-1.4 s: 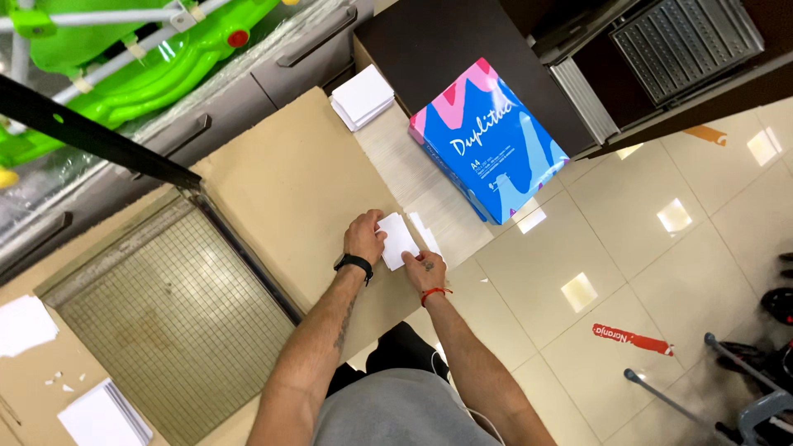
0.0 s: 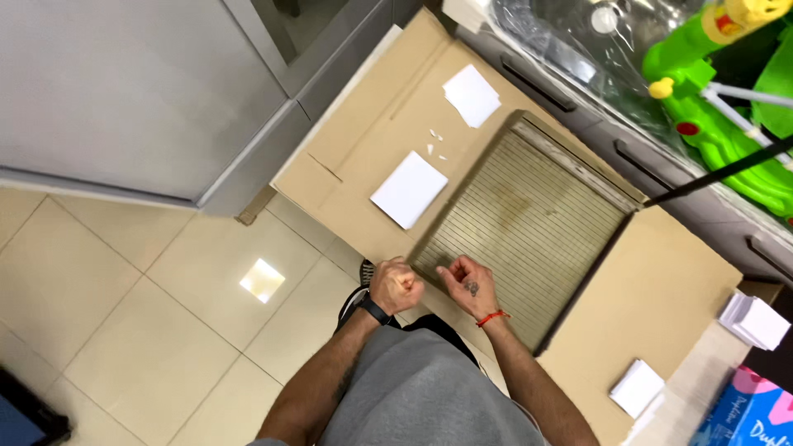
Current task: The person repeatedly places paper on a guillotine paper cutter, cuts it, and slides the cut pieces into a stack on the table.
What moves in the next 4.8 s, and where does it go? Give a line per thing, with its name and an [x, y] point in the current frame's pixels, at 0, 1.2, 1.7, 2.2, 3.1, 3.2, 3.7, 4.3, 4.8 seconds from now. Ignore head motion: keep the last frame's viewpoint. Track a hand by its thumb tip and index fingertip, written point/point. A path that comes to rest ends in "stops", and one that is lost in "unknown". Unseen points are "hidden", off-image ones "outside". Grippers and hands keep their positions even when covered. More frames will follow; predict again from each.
left hand: [415, 282]/[400, 291] [359, 251]/[360, 236] [367, 236]/[368, 209] [369, 231]/[370, 208] [388, 205]/[390, 204] stops
right hand: [439, 270]/[451, 277] [393, 219]/[404, 204] [397, 213]/[405, 198] [394, 216]/[404, 199] [395, 216]/[406, 197] [397, 216]/[406, 197] [400, 214]/[406, 197] [399, 216]/[402, 200] [437, 210]/[468, 182]

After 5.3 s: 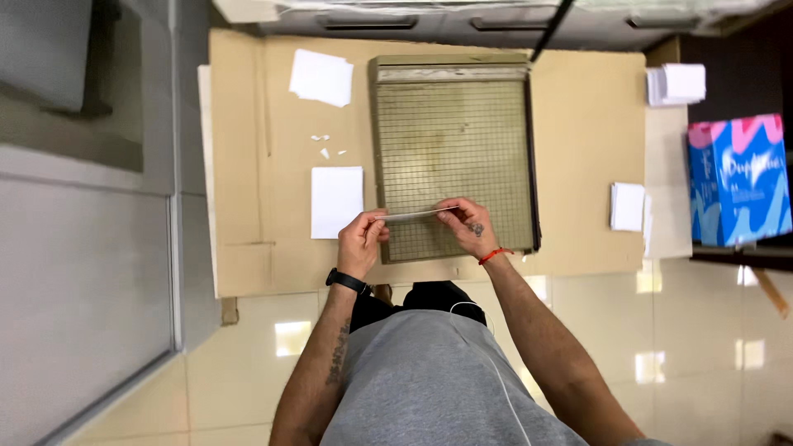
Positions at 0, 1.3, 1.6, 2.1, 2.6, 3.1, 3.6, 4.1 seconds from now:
thin bunch of white paper sheets: [414, 214] [450, 211] [485, 203] [509, 202] [520, 129] [529, 113] stops
left hand: [381, 219]/[387, 214] [425, 218]/[416, 234] [459, 211]/[460, 226] [496, 212]/[489, 222] [502, 145]/[492, 128] [512, 128]/[502, 106] [516, 126]/[505, 105] [518, 127]/[510, 104]
right hand: [438, 211]/[437, 201] [471, 213]/[470, 207] [510, 206]/[509, 202] [530, 207]/[529, 210] [534, 139]/[534, 141] [547, 123]/[546, 126] [536, 130]/[541, 133] [536, 134]/[536, 137]

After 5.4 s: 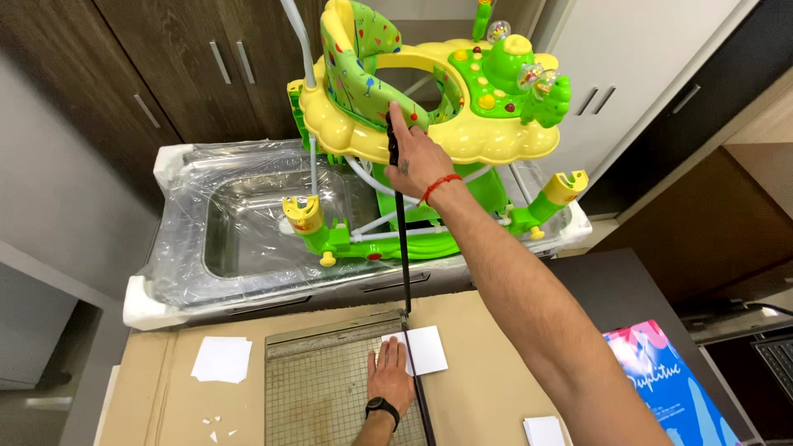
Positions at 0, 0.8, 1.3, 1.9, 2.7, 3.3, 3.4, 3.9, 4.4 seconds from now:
thin bunch of white paper sheets: [415, 352] [419, 350] [422, 350] [427, 354] [418, 354] [417, 358] [418, 355] [426, 351] [436, 348]
black guillotine blade arm: [401, 217] [457, 433] [449, 426] [449, 428] [424, 238] [417, 262] stops
right hand: [389, 170]/[392, 101] outside outside outside [419, 200]/[427, 154] [408, 178]/[422, 120] [416, 219]/[420, 193] [428, 364]/[429, 368] [465, 376]/[471, 382]

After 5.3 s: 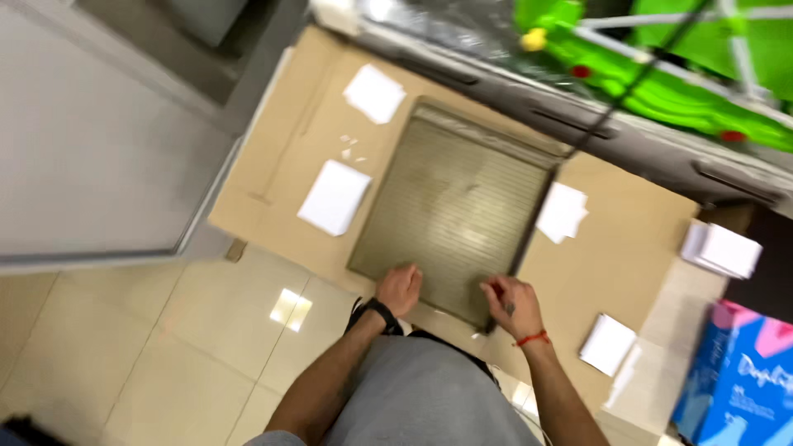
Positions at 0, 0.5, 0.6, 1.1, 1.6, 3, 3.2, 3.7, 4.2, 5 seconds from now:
left hand: [420, 270]/[416, 282] [313, 257]/[316, 281] [305, 250]/[308, 267] [310, 222]/[301, 211] [310, 213]/[304, 204] [325, 219]/[308, 198] stops
right hand: [484, 285]/[486, 287] [334, 236]/[342, 228] [328, 229]/[335, 217] [321, 228]/[330, 212] [318, 224]/[331, 201] [324, 214]/[335, 205] [326, 211]/[337, 203] [323, 210]/[335, 198] stops

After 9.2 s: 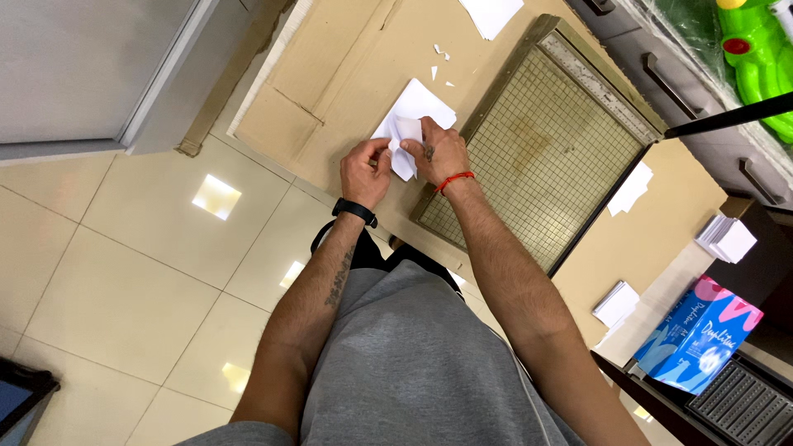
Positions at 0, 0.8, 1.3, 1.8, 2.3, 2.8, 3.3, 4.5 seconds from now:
thin bunch of white paper sheets: [414, 119] [410, 124] [416, 138] [514, 229] [514, 228] [549, 255] [550, 229] [539, 241]
left hand: [387, 149]/[389, 138] [410, 170]/[391, 144] [376, 152]/[378, 143] [480, 209]/[495, 208] [493, 218]/[503, 213] [499, 238]/[531, 220] [520, 258]/[508, 261] [522, 239]/[503, 244]
right hand: [404, 139]/[420, 135] [390, 147]/[416, 126] [443, 144]/[466, 110] [537, 243]/[540, 233] [530, 243]/[532, 235] [570, 272]/[574, 264] [543, 256]/[542, 260] [561, 269]/[552, 266]

